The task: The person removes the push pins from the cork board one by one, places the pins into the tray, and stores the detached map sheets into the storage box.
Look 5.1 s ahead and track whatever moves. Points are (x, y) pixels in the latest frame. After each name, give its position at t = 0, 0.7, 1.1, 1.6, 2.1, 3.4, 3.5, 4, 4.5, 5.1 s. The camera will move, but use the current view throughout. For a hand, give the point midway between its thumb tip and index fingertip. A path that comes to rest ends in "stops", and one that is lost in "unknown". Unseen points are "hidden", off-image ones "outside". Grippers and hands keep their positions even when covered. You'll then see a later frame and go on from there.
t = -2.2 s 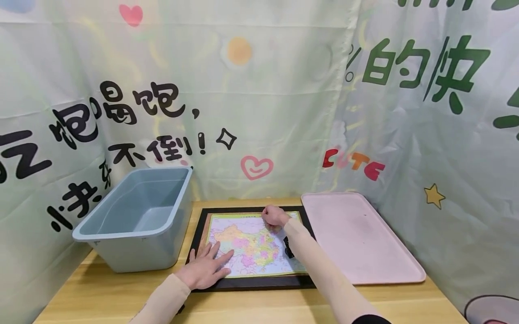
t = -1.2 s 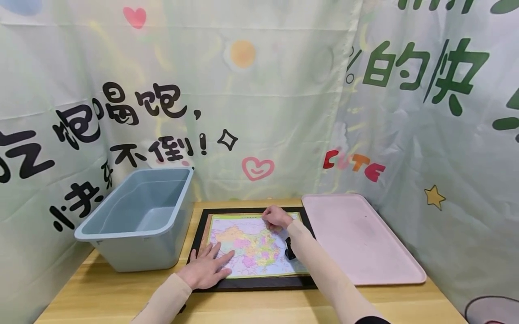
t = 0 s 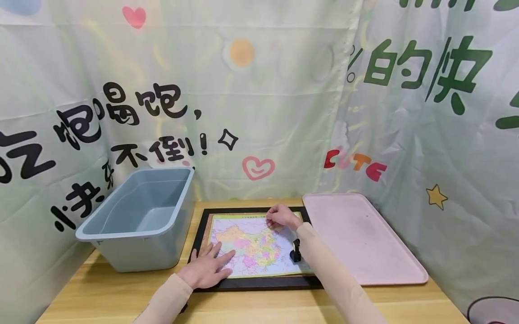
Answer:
small push pin: (268, 217) (270, 217) (273, 216) (284, 215) (296, 215) (317, 219) (318, 219) (319, 219) (319, 220) hidden
right hand: (270, 219) (273, 219) (276, 216) (288, 214) (301, 215) (321, 219) (322, 219) (322, 220) (323, 220) (314, 217)

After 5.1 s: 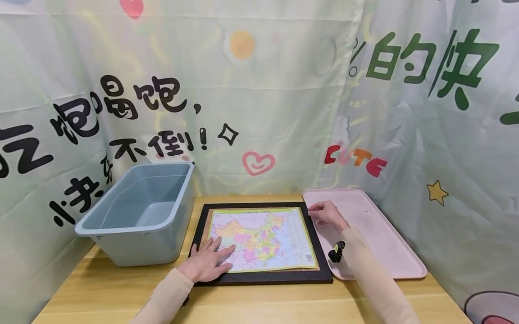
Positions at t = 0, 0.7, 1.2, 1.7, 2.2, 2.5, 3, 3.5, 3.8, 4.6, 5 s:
colorful map sheet with green border: (258, 238) (258, 238) (259, 239) (258, 238) (258, 232) (257, 227) (257, 220) (257, 212) (257, 208) (255, 190) (252, 184)
right hand: (314, 213) (306, 225) (306, 223) (305, 219) (304, 219) (304, 215) (305, 210) (305, 204) (305, 201) (304, 186) (302, 182)

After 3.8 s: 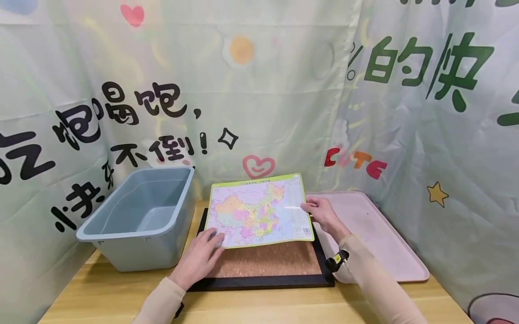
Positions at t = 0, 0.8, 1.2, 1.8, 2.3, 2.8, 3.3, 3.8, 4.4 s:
colorful map sheet with green border: (257, 212) (255, 193) (252, 187) (238, 184) (231, 183) (221, 181) (215, 183) (204, 185) (190, 190)
left hand: (228, 244) (223, 247) (222, 252) (225, 266) (233, 265) (234, 272) stops
right hand: (305, 204) (304, 189) (302, 184) (292, 181) (283, 177) (272, 169) (262, 169) (251, 166) (236, 168)

